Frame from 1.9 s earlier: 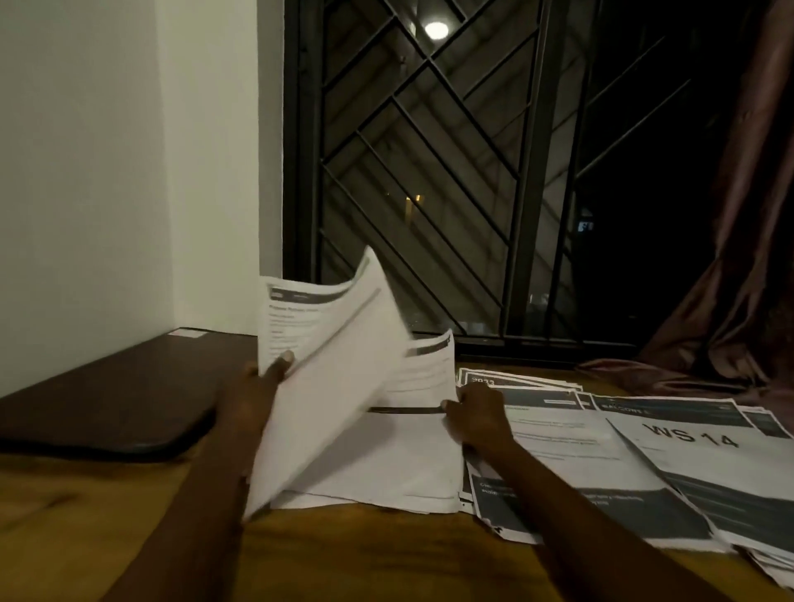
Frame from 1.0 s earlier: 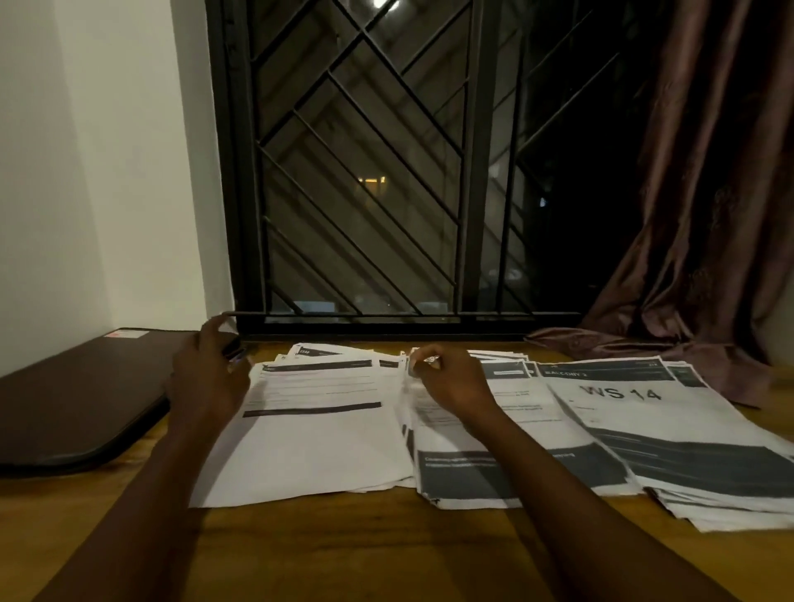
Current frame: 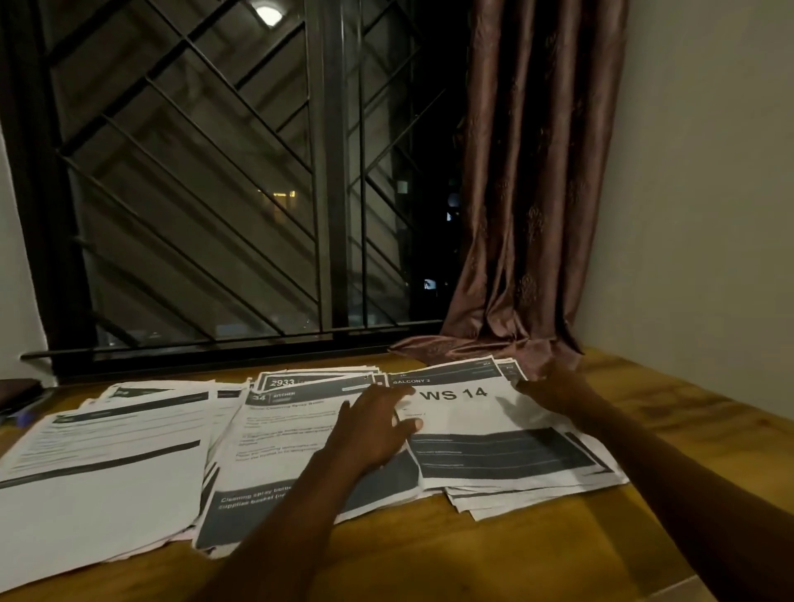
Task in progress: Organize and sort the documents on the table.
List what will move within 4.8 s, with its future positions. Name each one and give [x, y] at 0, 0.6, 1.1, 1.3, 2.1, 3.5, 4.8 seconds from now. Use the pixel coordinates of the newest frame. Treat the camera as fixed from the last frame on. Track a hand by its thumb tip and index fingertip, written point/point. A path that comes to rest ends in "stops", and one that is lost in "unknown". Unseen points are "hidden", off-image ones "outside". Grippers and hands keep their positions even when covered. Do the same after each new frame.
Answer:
stack of WS numbered sheets: [490, 432] [502, 433] [527, 390] [503, 292] [259, 349] [270, 465] [247, 427]
left hand: [419, 415]/[411, 381] [437, 423]/[428, 410] [432, 388]/[411, 361] [377, 308]/[350, 300] [185, 273]/[182, 253] [176, 404]/[189, 394] [148, 406]/[164, 398]
right hand: [513, 384]/[525, 384] [513, 388]/[534, 394] [536, 350]/[547, 342] [533, 263]/[537, 253] [284, 287]/[295, 247] [305, 403]/[300, 394] [331, 363]/[326, 338]

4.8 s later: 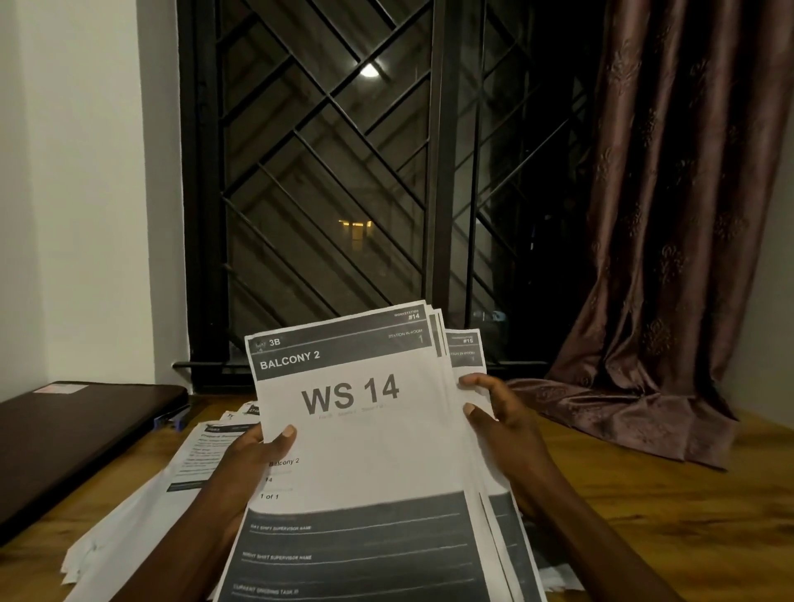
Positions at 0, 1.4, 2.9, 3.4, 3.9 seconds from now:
stack of WS numbered sheets: [366, 459] [366, 462] hidden hidden [345, 474]
WS 17 sheet: hidden hidden hidden [671, 524] [735, 520]
right hand: [463, 406]/[460, 379] [439, 413]/[441, 409] unknown

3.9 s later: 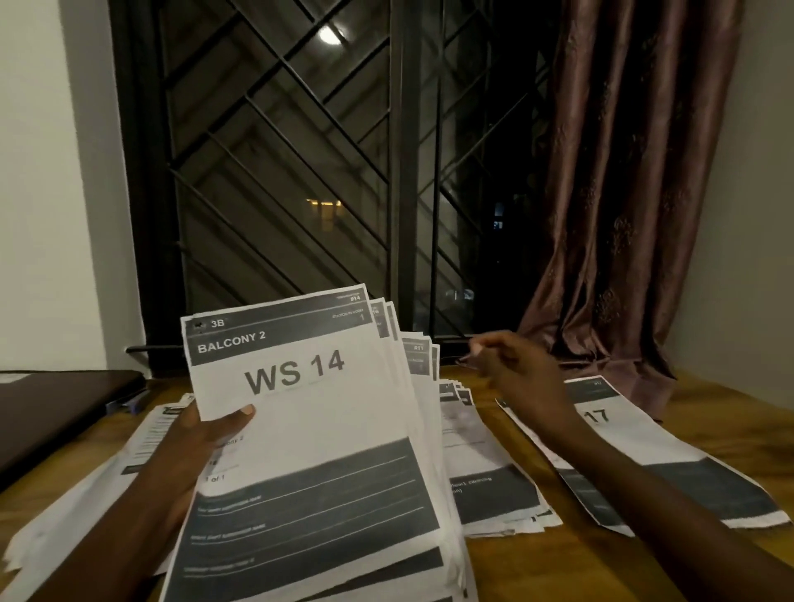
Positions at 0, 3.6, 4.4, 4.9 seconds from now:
stack of WS numbered sheets: [310, 447] [450, 430] [430, 426] [411, 426]
WS 15 sheet: hidden hidden [556, 374] [579, 404]
left hand: [250, 414]/[250, 397] [398, 386]/[396, 371] [391, 392]/[380, 381] [365, 397]/[360, 377]
right hand: [471, 348]/[466, 349] [522, 364]/[499, 365] [519, 367]/[517, 353] [594, 323]/[591, 335]

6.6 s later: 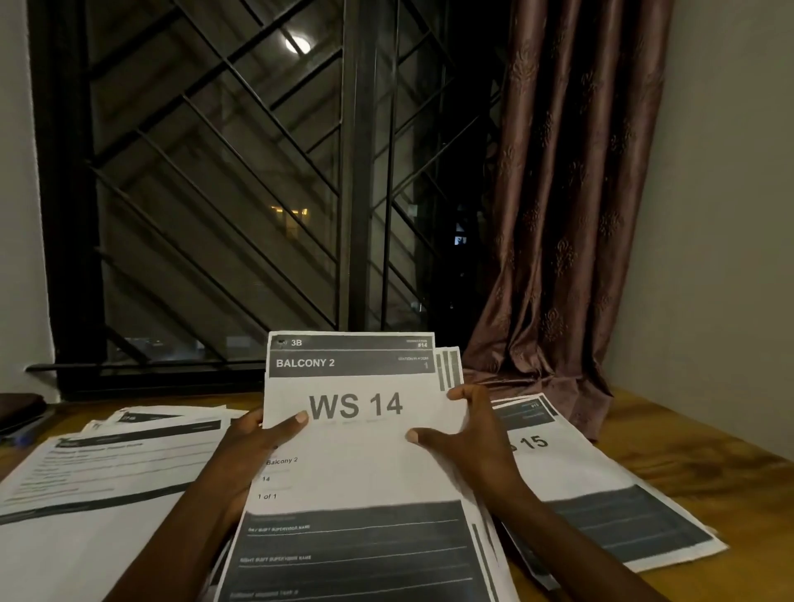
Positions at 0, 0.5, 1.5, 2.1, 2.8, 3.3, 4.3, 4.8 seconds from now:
stack of WS numbered sheets: [366, 472] [325, 491] [351, 476] [337, 471] [339, 476] [345, 474] [323, 466] [341, 476]
WS 14 sheet: [357, 462] [450, 420] [588, 490] [588, 490] [588, 490] [588, 490] hidden hidden
WS 13 sheet: hidden hidden hidden hidden hidden [426, 406] [554, 479] [563, 488]
WS 11 sheet: hidden hidden hidden hidden [429, 389] [444, 380] [406, 376] [413, 384]
left hand: [317, 409]/[310, 405] [291, 421]/[291, 416] [273, 410]/[280, 406] [272, 410]/[279, 415] [269, 411]/[273, 415] [277, 409]/[283, 408] [269, 418]/[283, 403] [282, 420]/[287, 408]
right hand: [405, 433]/[446, 395] [503, 386]/[497, 390] [424, 377]/[402, 388] [419, 413]/[413, 393] [437, 395]/[453, 374] [422, 411]/[437, 428] [557, 408]/[569, 399] [473, 441]/[487, 424]

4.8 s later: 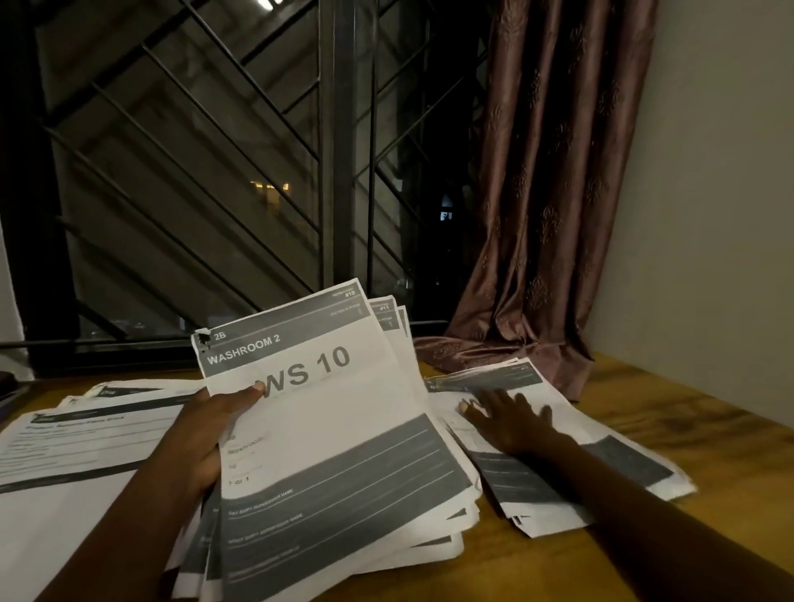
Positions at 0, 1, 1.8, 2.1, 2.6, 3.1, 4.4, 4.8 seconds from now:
stack of WS numbered sheets: [329, 441] [313, 427] [330, 430] [334, 439] [334, 449] [398, 448] [524, 446] [524, 446]
WS 13 sheet: [546, 444] [595, 487] hidden hidden hidden hidden hidden hidden
WS 12 sheet: hidden [520, 401] [569, 467] [569, 467] [569, 467] hidden hidden hidden
WS 11 sheet: [399, 348] [414, 347] [424, 367] [465, 397] [531, 437] [581, 485] hidden hidden
task sheet stack topped by 34 Kitchen: hidden hidden hidden hidden hidden [252, 506] [252, 506] [289, 462]
left hand: [267, 387]/[272, 376] [271, 379]/[273, 373] [276, 383]/[278, 371] [271, 379]/[280, 377] [277, 377]/[283, 381] [320, 373]/[325, 369] [217, 399]/[216, 380] [254, 438]/[261, 417]
right hand: [459, 404]/[473, 389] [540, 322]/[543, 335] [451, 343]/[432, 386] [463, 358]/[452, 368] [547, 405]/[565, 398] [445, 380]/[439, 378] [351, 368]/[385, 379] [363, 386]/[402, 375]

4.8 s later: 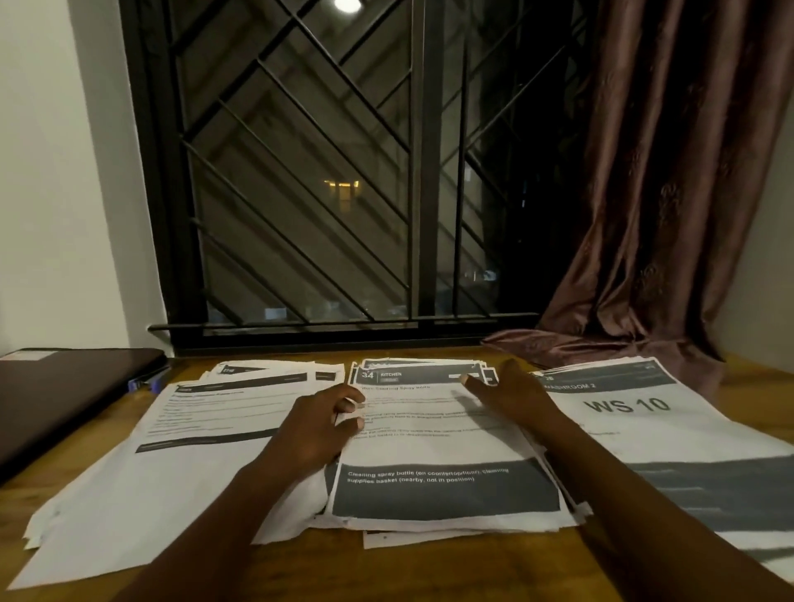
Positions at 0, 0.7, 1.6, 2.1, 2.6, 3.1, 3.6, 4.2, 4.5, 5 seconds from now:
task sheet stack topped by 34 Kitchen: [440, 444] [463, 297] [563, 302] [412, 411] [310, 403] [299, 409] [292, 417] [304, 410] [263, 409] [217, 409]
Living Room storage task sheet: hidden hidden hidden hidden [478, 365] [487, 459] [494, 539] stops
2683 Living Room task sheet: hidden hidden hidden hidden hidden hidden hidden [471, 383] [497, 384] [468, 456]
left hand: [363, 419]/[368, 400] [365, 296]/[336, 282] [417, 325]/[404, 306] [319, 398]/[338, 363] [264, 383]/[273, 368] [264, 383]/[271, 361] [287, 391]/[300, 370] [262, 388]/[270, 367] [225, 388]/[239, 368] [219, 372]/[237, 352]
right hand: [462, 377]/[499, 368] [506, 288]/[510, 273] [489, 298]/[496, 276] [443, 353]/[424, 348] [522, 331]/[513, 337] [498, 398]/[508, 398] [409, 385]/[401, 382] [488, 332]/[482, 345] [546, 328]/[542, 347] [476, 387]/[476, 402]

